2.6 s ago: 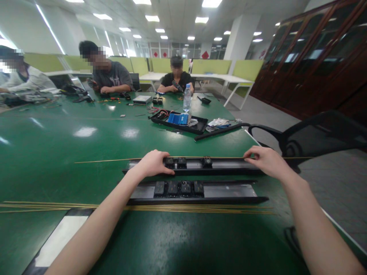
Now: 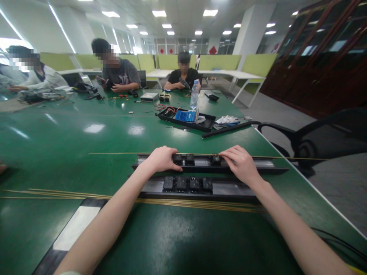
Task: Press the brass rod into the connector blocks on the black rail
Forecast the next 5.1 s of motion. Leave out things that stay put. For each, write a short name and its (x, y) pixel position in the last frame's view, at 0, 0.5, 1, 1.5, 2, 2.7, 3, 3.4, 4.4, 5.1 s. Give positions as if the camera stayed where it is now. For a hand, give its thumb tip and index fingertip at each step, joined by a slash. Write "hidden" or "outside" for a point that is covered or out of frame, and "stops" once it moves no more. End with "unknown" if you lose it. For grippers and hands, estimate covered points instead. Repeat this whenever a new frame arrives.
right hand: (224, 157)/(218, 156) (225, 157)/(218, 156) (226, 155)/(225, 157) (229, 156)/(228, 157) (237, 155)/(233, 157) (242, 156)/(240, 158) (243, 156)/(242, 158) (246, 156)/(245, 158) (252, 155)/(254, 158) (274, 155)/(270, 153)

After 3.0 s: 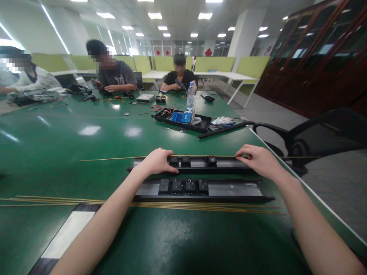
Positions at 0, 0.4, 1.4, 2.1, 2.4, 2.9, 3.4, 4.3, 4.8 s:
right hand: (238, 157)/(237, 158) (241, 157)/(240, 158) (247, 156)/(248, 158) (268, 155)/(264, 153) (263, 146)/(256, 142) (233, 151)/(223, 147) (221, 159)/(212, 154) stops

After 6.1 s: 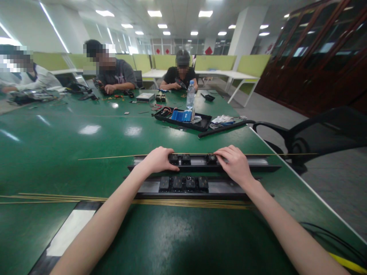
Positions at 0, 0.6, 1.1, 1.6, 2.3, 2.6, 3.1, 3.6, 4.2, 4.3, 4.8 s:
right hand: (218, 155)/(214, 155) (220, 154)/(219, 156) (224, 154)/(221, 155) (227, 154)/(225, 155) (231, 154)/(230, 156) (234, 154)/(232, 156) (239, 155)/(236, 156) (242, 154)/(241, 156) (248, 155)/(248, 155) (249, 155)/(249, 156) (255, 155)/(255, 156)

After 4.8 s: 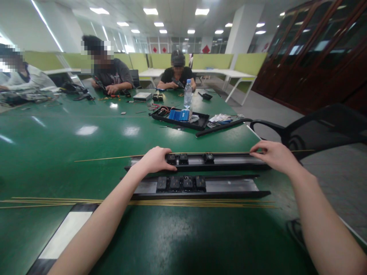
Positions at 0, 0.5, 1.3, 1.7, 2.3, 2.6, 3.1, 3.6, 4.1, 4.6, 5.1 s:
right hand: (252, 153)/(252, 154) (260, 153)/(256, 152) (223, 152)/(215, 146) (217, 156)/(210, 153) (216, 154)/(213, 154) (216, 154)/(213, 154) (216, 154)/(213, 154) (216, 154)/(213, 154) (217, 154)/(213, 154) (216, 153)/(214, 155) (220, 153)/(217, 154)

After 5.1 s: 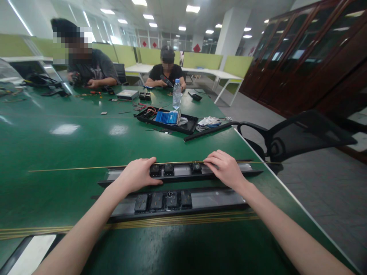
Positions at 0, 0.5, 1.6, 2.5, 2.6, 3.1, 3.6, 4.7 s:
right hand: (207, 162)/(204, 163) (211, 163)/(208, 163) (223, 163)/(220, 163) (232, 162)/(230, 162) (233, 162)/(231, 162) (238, 161)/(238, 162) (244, 161)/(243, 161) (261, 160)/(261, 161)

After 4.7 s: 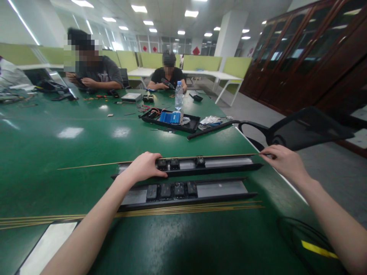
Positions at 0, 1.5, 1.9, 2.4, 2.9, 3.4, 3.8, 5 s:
right hand: (261, 155)/(262, 155) (207, 158)/(200, 157) (207, 158)/(199, 157) (207, 158)/(202, 156) (207, 158)/(201, 158) (207, 157)/(203, 158) (208, 157)/(205, 158) (215, 157)/(214, 158)

